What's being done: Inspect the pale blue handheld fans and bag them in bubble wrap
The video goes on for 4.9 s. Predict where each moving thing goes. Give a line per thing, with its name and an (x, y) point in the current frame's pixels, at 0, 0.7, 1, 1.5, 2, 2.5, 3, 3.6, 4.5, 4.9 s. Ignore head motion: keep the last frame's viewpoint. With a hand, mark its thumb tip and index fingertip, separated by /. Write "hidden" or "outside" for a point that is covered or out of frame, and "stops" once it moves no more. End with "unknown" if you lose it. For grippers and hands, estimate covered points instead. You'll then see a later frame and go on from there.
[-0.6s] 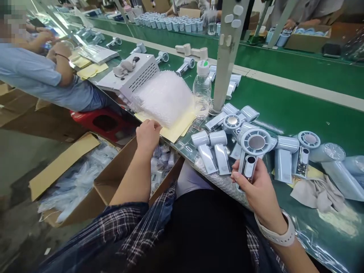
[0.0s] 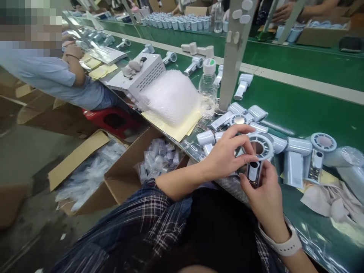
pale blue handheld fan: (256, 159) (244, 151) (260, 164) (310, 166) (245, 151) (252, 153) (155, 153) hidden hidden hidden
pale blue handheld fan: (239, 123) (239, 123) (239, 123) (239, 123) (239, 123) (239, 123) (239, 123) (263, 131) (299, 147) (240, 125)
pale blue handheld fan: (243, 85) (243, 85) (243, 85) (243, 85) (243, 85) (243, 85) (243, 85) (318, 82) (335, 134) (266, 119)
bubble wrap bag: hidden hidden (168, 96) (242, 124) (214, 122) (245, 114) (151, 146) hidden hidden hidden
white charging cable: hidden hidden hidden (271, 176) (271, 176) (271, 176) (271, 176) (271, 176) (288, 198) (250, 181)
left hand: (219, 161)/(207, 159) (139, 124)/(142, 121) (129, 110)/(133, 113) (222, 149)/(221, 150) (189, 134)/(198, 123) (202, 171)/(229, 186) (80, 111)/(73, 76) (199, 136)/(209, 120) (207, 136)/(234, 142) (172, 108)/(203, 137)
right hand: (200, 175)/(215, 163) (195, 174)/(205, 169) (202, 180)/(210, 171) (246, 185)/(257, 171) (209, 172)/(211, 161) (215, 167)/(214, 171) (250, 105)/(236, 107) (259, 110)/(255, 107) (228, 187)/(213, 189) (207, 176)/(203, 184)

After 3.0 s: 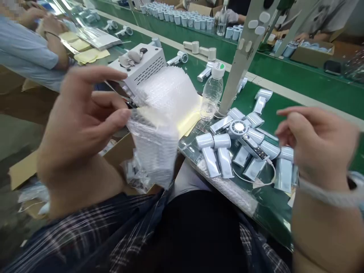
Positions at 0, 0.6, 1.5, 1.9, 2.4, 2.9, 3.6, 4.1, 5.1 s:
pale blue handheld fan: (246, 138) (259, 140) (340, 168) (255, 134) (264, 149) (300, 199) (318, 189) (295, 182) (283, 170)
pale blue handheld fan: (262, 99) (301, 102) (328, 150) (268, 131) (278, 137) (301, 157) (329, 204) (315, 194) (313, 192)
white charging cable: (250, 180) (250, 180) (273, 201) (244, 186) (254, 187) hidden hidden hidden hidden
left hand: (83, 106)/(77, 64) (197, 139)/(207, 126) (217, 143)/(234, 149) (179, 111)/(206, 142) (180, 138)/(204, 157) unknown
right hand: (251, 116)/(238, 116) (251, 120)/(248, 117) (227, 191)/(210, 192) (207, 180)/(202, 187) (219, 176)/(211, 186) (236, 190)/(241, 170) (253, 199)/(251, 184) (246, 194)/(248, 182) (249, 189)/(248, 180)

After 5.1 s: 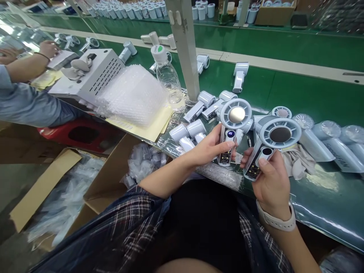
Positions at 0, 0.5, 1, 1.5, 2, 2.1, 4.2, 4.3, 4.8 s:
pale blue handheld fan: (231, 129) (222, 127) (226, 130) (237, 135) (234, 143) (236, 145) (245, 151) (307, 181) outside
pale blue handheld fan: (271, 143) (269, 145) (261, 145) (264, 146) (267, 156) (270, 155) hidden hidden outside
pale blue handheld fan: (202, 63) (202, 63) (202, 63) (202, 63) (202, 63) (202, 63) (202, 63) (202, 63) (251, 55)
left hand: (198, 148)/(191, 140) (192, 144)/(184, 135) (200, 159)/(186, 135) (196, 150)/(192, 136) (194, 146)/(198, 140) (196, 152)/(200, 141) (188, 186)/(180, 112) (226, 213)/(231, 136) (210, 81)/(204, 64)
right hand: (218, 157)/(219, 149) (220, 159)/(219, 150) (239, 154)/(215, 152) (232, 156)/(219, 150) (239, 155)/(216, 156) (241, 155)/(220, 154) unknown

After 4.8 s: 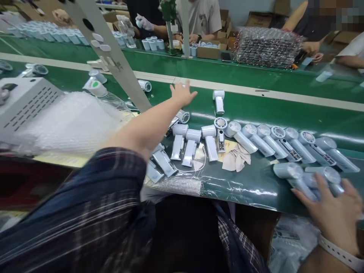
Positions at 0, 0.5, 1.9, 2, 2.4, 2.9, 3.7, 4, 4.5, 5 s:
pale blue handheld fan: (181, 83) (198, 94) (165, 117) (158, 120) (157, 126) (155, 129) (151, 135) (158, 130) (175, 148) (180, 152)
pale blue handheld fan: (219, 101) (219, 101) (142, 121) (122, 129) (113, 129) (112, 129) (112, 130) (124, 128) (198, 152) (195, 156)
white charging cable: (199, 167) (199, 167) (176, 164) (165, 161) (156, 167) (155, 167) (167, 166) (178, 174) (183, 171) (183, 171)
left hand: (155, 103)/(149, 91) (176, 105)/(168, 103) (117, 133)/(141, 124) (100, 131)/(135, 134) (81, 142)/(129, 145) unknown

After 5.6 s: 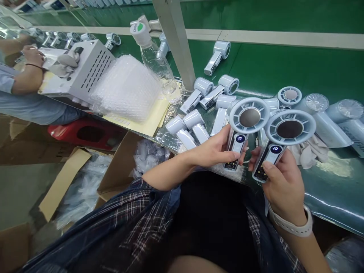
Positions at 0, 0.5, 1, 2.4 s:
pale blue handheld fan: (280, 141) (283, 141) (292, 139) (290, 151)
left hand: (209, 166)/(201, 144) (205, 154)/(199, 136) (200, 150)/(197, 131) (202, 139)/(204, 135)
right hand: (222, 160)/(222, 152) (232, 156)/(226, 153) (232, 155)/(225, 147) (264, 156)/(231, 145)

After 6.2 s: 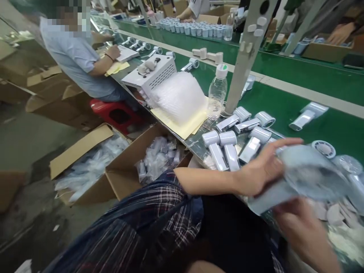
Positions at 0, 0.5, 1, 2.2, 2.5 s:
pale blue handheld fan: (296, 178) (249, 150) (250, 160) (268, 169) (276, 176)
bubble wrap bag: hidden (174, 95) (174, 95) (202, 122) (243, 127)
left hand: (255, 168)/(268, 143) (160, 117)/(163, 118) (179, 123)/(176, 123) (184, 134)/(174, 131) (190, 157)/(200, 153)
right hand: (227, 201)/(225, 193) (198, 171)/(203, 164) (196, 180)/(206, 169) (211, 181)/(218, 177) (217, 184)/(222, 178)

